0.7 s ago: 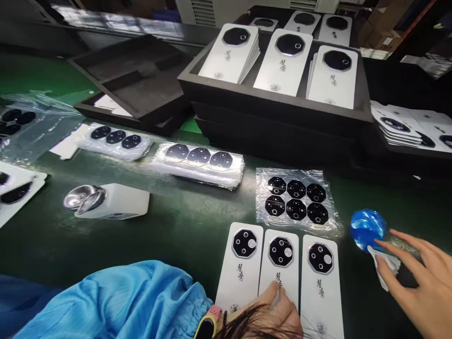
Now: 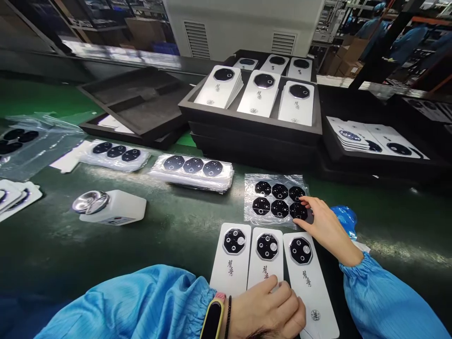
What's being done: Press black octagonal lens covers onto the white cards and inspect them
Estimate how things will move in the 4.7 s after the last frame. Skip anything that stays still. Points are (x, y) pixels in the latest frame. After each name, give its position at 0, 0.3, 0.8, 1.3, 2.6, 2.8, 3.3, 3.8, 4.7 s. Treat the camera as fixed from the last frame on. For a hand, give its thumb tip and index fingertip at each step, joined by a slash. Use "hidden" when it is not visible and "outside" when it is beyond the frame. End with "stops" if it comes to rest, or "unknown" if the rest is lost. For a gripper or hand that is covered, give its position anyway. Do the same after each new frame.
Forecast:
black octagonal lens cover: (299, 211) (300, 212) (310, 242) (309, 246) (302, 247) stops
white card with calligraphy: (308, 282) (308, 283) (298, 283) stops
left hand: (296, 308)/(300, 297) outside/(311, 315) (290, 265)/(286, 267) (307, 250)/(293, 257) (304, 294)/(302, 272) (304, 294)/(303, 273) (302, 294)/(303, 272) stops
right hand: (295, 215)/(295, 201) (296, 216)/(298, 199) (317, 248)/(306, 221) (321, 238)/(314, 222) (307, 239)/(299, 234) (309, 241)/(302, 238) (308, 242)/(300, 239) (308, 239)/(299, 239) (308, 237)/(300, 241)

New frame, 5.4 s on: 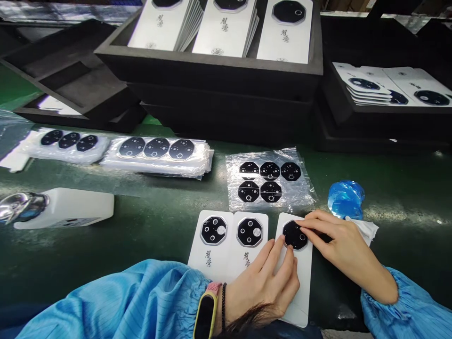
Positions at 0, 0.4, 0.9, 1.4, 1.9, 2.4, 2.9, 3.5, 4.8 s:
black octagonal lens cover: (295, 234) (295, 235) (295, 234) (295, 234) (294, 235) (294, 235) (303, 240) (302, 268) (295, 251)
white card with calligraphy: (294, 267) (294, 267) (294, 267) (294, 267) (294, 267) (294, 267) (297, 269) (291, 294) (287, 283)
left hand: (291, 279)/(294, 260) (291, 277)/(293, 260) (290, 277)/(293, 260) (292, 278)/(293, 260) (291, 280)/(294, 260) (295, 289)/(296, 263) (294, 260)/(301, 225) (284, 262)/(283, 287) (292, 234)/(285, 258)
right hand: (305, 221)/(293, 227) (306, 223)/(293, 228) (305, 224)/(294, 230) (311, 228)/(294, 233) (320, 240)/(303, 233) (328, 236)/(309, 217) (317, 220)/(319, 223) (333, 250)/(327, 238) (310, 267)/(299, 236)

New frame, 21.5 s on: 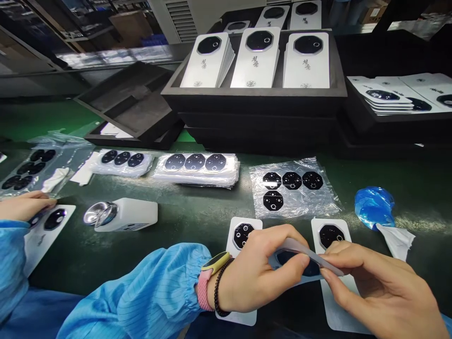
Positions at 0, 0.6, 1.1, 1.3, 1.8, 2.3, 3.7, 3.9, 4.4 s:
black octagonal lens cover: (299, 263) (300, 262) (302, 261) (303, 259) (316, 258) (329, 260) (334, 262) stops
white card with calligraphy: (297, 265) (298, 264) (302, 263) (304, 262) (310, 263) (318, 265) (318, 275) (319, 273) (323, 264)
left hand: (307, 257)/(308, 267) (311, 258)/(311, 266) (317, 259)/(321, 272) (317, 259)/(326, 272) (322, 252)/(328, 261) (320, 251)/(329, 262) (320, 248)/(332, 272) (322, 249)/(331, 269) (326, 265)/(341, 264)
right hand: (319, 265)/(317, 269) (321, 265)/(319, 269) (317, 262)/(321, 274) (319, 261)/(324, 274) (326, 253)/(329, 264) (327, 251)/(330, 257) (356, 246)/(332, 249) (355, 252)/(334, 252) (342, 257)/(343, 263)

